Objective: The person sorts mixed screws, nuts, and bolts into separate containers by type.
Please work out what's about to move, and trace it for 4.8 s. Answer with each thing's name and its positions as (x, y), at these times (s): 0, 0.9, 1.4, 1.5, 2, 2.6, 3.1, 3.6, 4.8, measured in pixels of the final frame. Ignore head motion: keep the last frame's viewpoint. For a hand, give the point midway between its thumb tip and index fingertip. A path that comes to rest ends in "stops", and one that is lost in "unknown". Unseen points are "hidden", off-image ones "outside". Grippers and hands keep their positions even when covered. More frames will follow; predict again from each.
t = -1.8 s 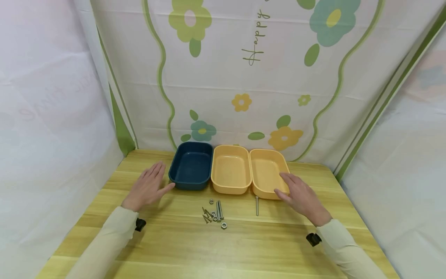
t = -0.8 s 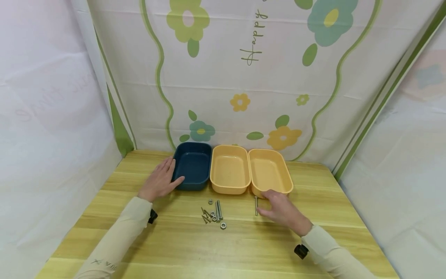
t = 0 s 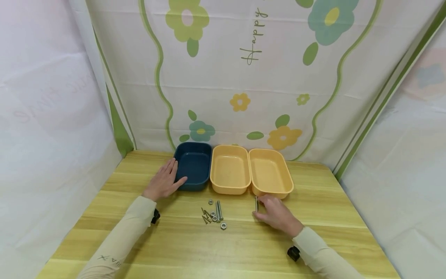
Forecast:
silver bolt: (256, 205) (256, 211) (255, 214) (254, 213) (246, 205) (224, 191) (208, 180) (198, 169) (195, 169)
right hand: (256, 210) (260, 217) (259, 219) (259, 217) (251, 208) (227, 194) (211, 183) (200, 172) (194, 166)

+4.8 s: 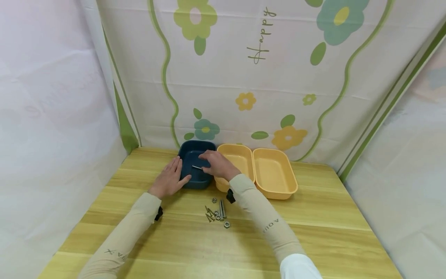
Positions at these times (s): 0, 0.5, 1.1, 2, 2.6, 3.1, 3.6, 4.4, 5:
silver bolt: (199, 167) (208, 160) stops
silver bolt: (224, 209) (224, 209) (224, 209) (224, 209) (224, 209) (233, 217) (242, 214) (232, 191) (216, 177)
right hand: (199, 164) (209, 162) (226, 175) (222, 207) (223, 209) (240, 217) (251, 216) (240, 193) (223, 179)

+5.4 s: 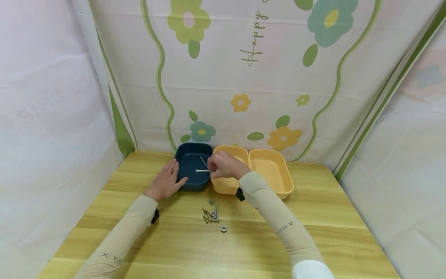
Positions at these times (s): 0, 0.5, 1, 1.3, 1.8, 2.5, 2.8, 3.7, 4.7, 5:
silver bolt: (204, 170) (197, 168) (195, 169) (194, 174) (202, 163) stops
silver bolt: (217, 212) (217, 212) (217, 212) (217, 212) (217, 212) (217, 212) (217, 212) (217, 212) (229, 215) (228, 214)
right hand: (211, 173) (203, 172) (199, 172) (199, 169) (204, 171) (213, 189) (214, 200) (214, 212) (234, 217) (233, 216)

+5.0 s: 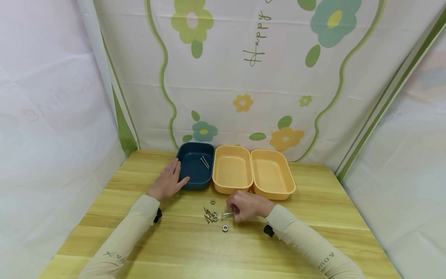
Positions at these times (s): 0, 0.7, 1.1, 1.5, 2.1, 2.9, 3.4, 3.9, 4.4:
silver bolt: (230, 213) (226, 202) (221, 192) (214, 182) (205, 170) (197, 168) (204, 167) stops
right hand: (234, 216) (229, 204) (224, 194) (217, 184) (207, 174) (200, 171) (202, 165) (212, 162) (226, 164)

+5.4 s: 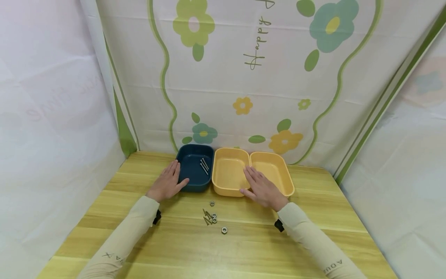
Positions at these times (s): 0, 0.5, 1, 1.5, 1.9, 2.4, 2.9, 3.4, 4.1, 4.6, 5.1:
left hand: (182, 173) (182, 173) (182, 173) (185, 172) (195, 182) (208, 197) (212, 207) (213, 207) (212, 209) (213, 210) (214, 201)

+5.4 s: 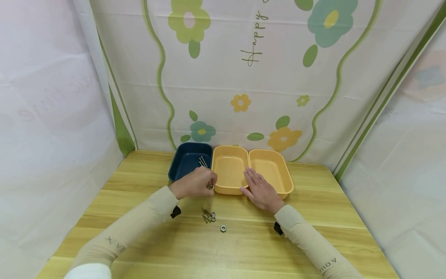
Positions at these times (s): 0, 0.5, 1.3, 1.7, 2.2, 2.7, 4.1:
small steel hex nut: (210, 187) (215, 177) (226, 168) (231, 166) stops
left hand: (211, 190) (216, 180) (227, 172) (229, 166) (226, 175) (224, 198) (224, 232)

